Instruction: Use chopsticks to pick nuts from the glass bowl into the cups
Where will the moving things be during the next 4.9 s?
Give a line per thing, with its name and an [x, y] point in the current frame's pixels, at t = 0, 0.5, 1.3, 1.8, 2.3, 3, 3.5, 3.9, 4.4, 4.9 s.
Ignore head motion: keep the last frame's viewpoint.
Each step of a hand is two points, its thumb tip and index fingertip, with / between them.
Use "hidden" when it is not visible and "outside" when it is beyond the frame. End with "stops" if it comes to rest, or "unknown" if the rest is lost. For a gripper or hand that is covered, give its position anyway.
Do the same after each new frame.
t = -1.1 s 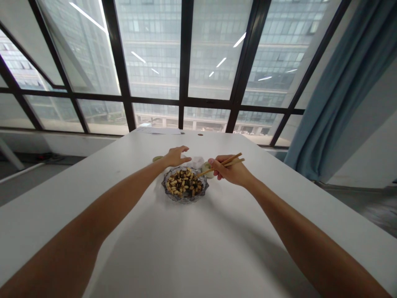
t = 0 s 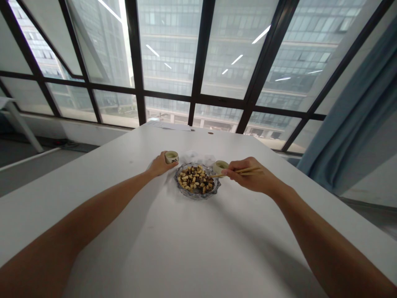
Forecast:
pair of wooden chopsticks: [236, 173] [235, 174] [240, 167] [243, 161] [243, 161] [243, 164] [241, 165] [215, 161] [222, 150] [215, 152]
left hand: [178, 164]/[169, 153] [178, 164]/[170, 154] [178, 165]/[171, 153] [173, 165]/[173, 150] [178, 163]/[169, 153] [194, 160]/[191, 146] [189, 159]/[195, 144] [192, 160]/[195, 146] [193, 160]/[190, 149] [178, 160]/[170, 149]
right hand: [221, 171]/[229, 180] [221, 172]/[233, 182] [225, 160]/[232, 172] [230, 152]/[233, 163] [229, 153]/[234, 164] [230, 157]/[234, 168] [229, 158]/[232, 168] [205, 155]/[208, 163] [208, 144]/[220, 152] [202, 150]/[213, 155]

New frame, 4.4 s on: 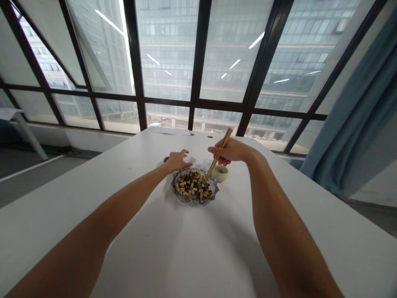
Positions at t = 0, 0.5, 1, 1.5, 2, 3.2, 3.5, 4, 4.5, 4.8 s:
pair of wooden chopsticks: [218, 155] [211, 158] [213, 162] [212, 163] [212, 161] [212, 159] [211, 160] [214, 155] [224, 146] [229, 147]
left hand: [191, 165]/[189, 153] [176, 165]/[168, 154] [176, 167]/[167, 156] [177, 167]/[168, 156] stops
right hand: [204, 149]/[217, 157] [198, 155]/[210, 160] [201, 159]/[213, 163] [200, 163]/[211, 166] [198, 164]/[210, 167] [198, 160]/[211, 166] [198, 160]/[210, 166] [202, 154]/[212, 161] [213, 139]/[220, 149] [216, 139]/[224, 149]

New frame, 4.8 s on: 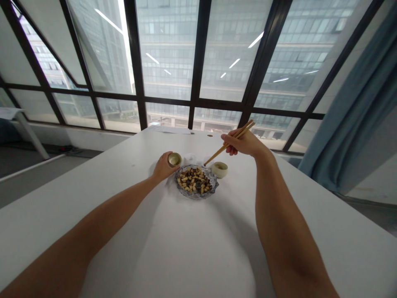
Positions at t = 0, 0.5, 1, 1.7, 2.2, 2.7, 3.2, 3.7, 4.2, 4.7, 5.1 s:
pair of wooden chopsticks: [229, 143] [241, 139] [259, 139] [247, 149] [252, 138] [213, 163] [220, 161] [213, 161] [213, 152] [211, 152] [222, 143]
pale green ceramic cup: [220, 170] [220, 170] [227, 169] [233, 169] [231, 170] [225, 170] stops
left hand: [178, 166]/[173, 152] [182, 160]/[172, 150] [223, 174]/[222, 161] [222, 178]/[225, 167] [219, 172]/[223, 159] [178, 157]/[177, 150] [181, 161]/[172, 152] [181, 161]/[172, 153] [181, 161]/[172, 154] [181, 161]/[173, 154] [181, 165]/[174, 155]
right hand: [217, 136]/[224, 145] [230, 134]/[236, 143] [250, 134]/[253, 143] [237, 145]/[245, 151] [243, 129]/[247, 141] [202, 159]/[213, 163] [208, 158]/[218, 162] [200, 160]/[212, 163] [202, 147]/[211, 153] [199, 149]/[208, 155] [213, 134]/[219, 144]

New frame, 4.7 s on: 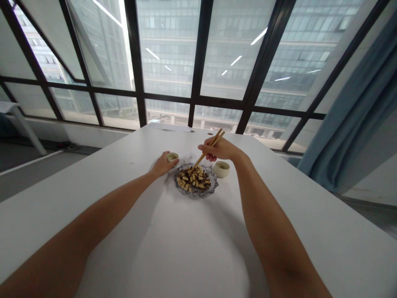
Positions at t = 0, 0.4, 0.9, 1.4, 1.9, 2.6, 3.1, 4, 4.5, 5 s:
pair of wooden chopsticks: [208, 151] [220, 142] [221, 140] [207, 151] [204, 151] [197, 146] [202, 149] [203, 149] [207, 149] [219, 141]
right hand: [196, 148]/[205, 154] [210, 133]/[216, 143] [215, 131]/[220, 142] [195, 148]/[204, 153] [189, 156]/[197, 160] [186, 145]/[193, 150] [189, 151]/[197, 155] [190, 150]/[198, 156] [195, 145]/[202, 152] [206, 135]/[213, 145]

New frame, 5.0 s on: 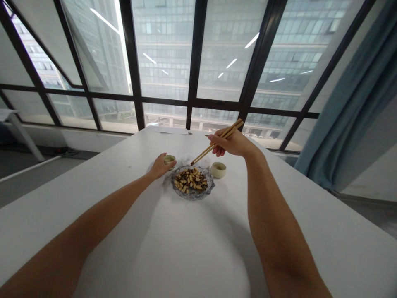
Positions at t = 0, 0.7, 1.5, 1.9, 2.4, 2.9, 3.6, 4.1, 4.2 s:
pair of wooden chopsticks: [217, 142] [223, 143] [211, 142] [216, 149] [211, 156] [209, 158] [212, 153] [217, 147] [219, 146]
left hand: [175, 161]/[168, 153] [190, 161]/[190, 148] [192, 161]/[195, 146] [192, 162]/[188, 150] [178, 160]/[173, 152] [177, 161]/[168, 153] stops
right hand: [204, 137]/[212, 146] [211, 138]/[218, 146] [201, 138]/[207, 146] [206, 140]/[212, 150] [202, 154]/[210, 161] [201, 155]/[209, 161] [200, 152]/[209, 159] [208, 141]/[214, 149] [209, 139]/[215, 148]

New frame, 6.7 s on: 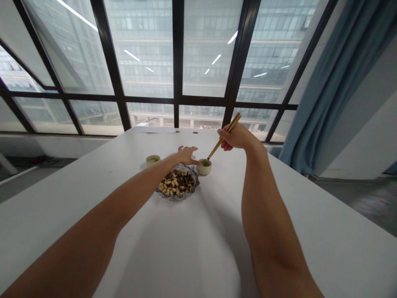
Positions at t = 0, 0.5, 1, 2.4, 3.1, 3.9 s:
pair of wooden chopsticks: [224, 137] [226, 140] [224, 145] [198, 149] stops
left hand: [200, 165]/[198, 150] [206, 177]/[208, 164] [206, 174]/[206, 163] [162, 163]/[153, 154] stops
right hand: [218, 133]/[220, 140] [218, 137]/[221, 144] [216, 143]/[222, 149] [187, 150]/[196, 153] stops

